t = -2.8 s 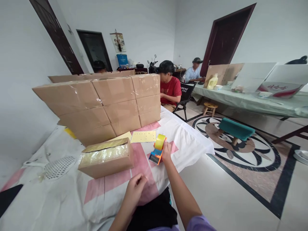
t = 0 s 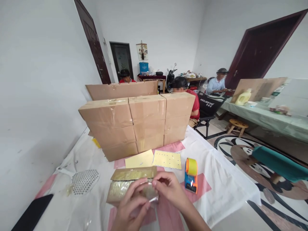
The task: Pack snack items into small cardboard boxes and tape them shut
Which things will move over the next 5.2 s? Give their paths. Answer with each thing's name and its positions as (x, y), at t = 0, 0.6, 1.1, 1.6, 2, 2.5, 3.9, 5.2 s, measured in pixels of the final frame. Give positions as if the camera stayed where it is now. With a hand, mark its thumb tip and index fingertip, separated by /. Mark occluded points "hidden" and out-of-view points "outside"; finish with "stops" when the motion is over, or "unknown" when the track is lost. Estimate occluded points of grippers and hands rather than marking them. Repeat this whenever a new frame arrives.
small cardboard box: (131, 184) (131, 184) (131, 184) (137, 182) (139, 184) (140, 183) hidden (138, 184)
strip of clear tape: (152, 191) (132, 185) (125, 194) (124, 180) (129, 181) hidden hidden hidden
left hand: (146, 201)/(149, 207) (129, 198)/(132, 201) (122, 200)/(122, 215) (120, 190)/(120, 172) (127, 200)/(131, 189) (128, 199)/(136, 193) unknown
right hand: (150, 181)/(153, 187) (131, 174)/(132, 182) (129, 185)/(128, 190) (129, 175)/(129, 180) (132, 175)/(133, 176) (137, 171)/(143, 168) unknown

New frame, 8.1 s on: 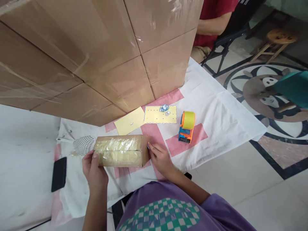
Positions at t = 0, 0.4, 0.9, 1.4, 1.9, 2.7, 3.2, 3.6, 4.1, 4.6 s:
small cardboard box: (122, 151) (125, 151) (124, 150) (125, 148) (132, 142) (214, 78) (201, 72) stops
small cardboard box: (19, 121) (19, 121) (19, 121) (19, 121) (19, 121) (19, 121) (19, 121) (19, 121) (9, 117) outside
yellow snack carton: (76, 110) (76, 110) (76, 110) (76, 110) (76, 110) (76, 110) (76, 110) (76, 110) (48, 122) hidden
left hand: (97, 153)/(94, 153) (103, 148)/(98, 148) (102, 149)/(98, 148) (104, 150)/(99, 146) (106, 142)/(107, 137) (229, 65)/(223, 63) (104, 134)/(109, 132) (33, 129)/(36, 129) (32, 116)/(37, 117) (49, 192)/(58, 180)
right hand: (151, 150)/(146, 143) (154, 151)/(150, 142) (153, 159)/(151, 143) (155, 165)/(149, 146) (155, 166)/(164, 129) (210, 99)/(235, 90) unknown

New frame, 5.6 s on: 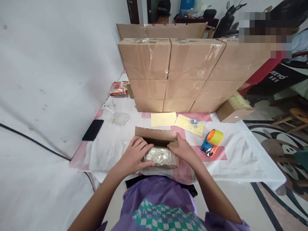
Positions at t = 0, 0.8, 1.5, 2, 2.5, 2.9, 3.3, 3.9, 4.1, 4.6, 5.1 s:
orange and blue tape dispenser: (212, 143) (212, 143) (212, 143) (212, 143) (212, 143) (212, 143) (212, 143) (212, 141) (211, 143) (196, 159) (210, 165)
small cardboard box: (156, 149) (160, 153) (168, 155) (167, 162) (166, 155) (164, 155) (164, 145) (162, 140) (161, 136) (160, 138) (160, 138)
yellow snack carton: hidden hidden (156, 130) (154, 134) (164, 144) (164, 144) (164, 144) hidden hidden hidden hidden
left hand: (155, 164)/(154, 147) (150, 163)/(145, 153) (143, 140)/(145, 130) (137, 143)/(131, 125) (154, 158)/(156, 138) (140, 185)/(145, 152) (146, 146)/(141, 130) (158, 149)/(163, 143) (157, 144)/(162, 140) (196, 167)/(195, 172) (183, 169)/(183, 177)
right hand: (170, 144)/(172, 133) (174, 145)/(181, 131) (190, 144)/(193, 149) (191, 141)/(190, 144) (191, 140)/(187, 139) (184, 142)/(182, 134) (188, 136)/(184, 129) (221, 139)/(229, 140) (212, 137)/(216, 137) (203, 165)/(190, 156) (234, 166)/(217, 153)

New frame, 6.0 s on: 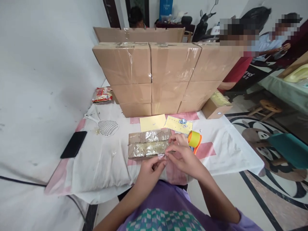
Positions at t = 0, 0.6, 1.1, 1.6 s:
strip of clear tape: (164, 157) (158, 143) hidden hidden
left hand: (166, 161)/(168, 161) (162, 161)/(168, 153) (157, 161)/(166, 157) (141, 141)/(137, 133)
right hand: (165, 155)/(164, 158) (161, 140)/(161, 142) (163, 142)/(170, 125) (170, 170)/(183, 134)

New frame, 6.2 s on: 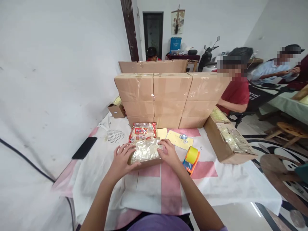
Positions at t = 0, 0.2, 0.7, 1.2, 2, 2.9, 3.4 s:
small cardboard box: (146, 153) (141, 150) (140, 154) (141, 154) (141, 157) (144, 159) (144, 161)
red snack bag: (143, 132) (143, 132) (143, 132) (143, 132) (111, 122) (151, 159) (150, 158)
left hand: (138, 160)/(136, 151) (130, 159)/(133, 158) (128, 167)/(128, 166) (118, 139)/(120, 140) (104, 126)/(99, 121) (141, 159)/(147, 152) (143, 154)/(144, 151)
right hand: (159, 148)/(157, 145) (159, 150)/(157, 146) (150, 143)/(147, 138) (154, 136)/(158, 128) (156, 139)/(161, 131) (160, 138)/(162, 133) (160, 141)/(159, 138)

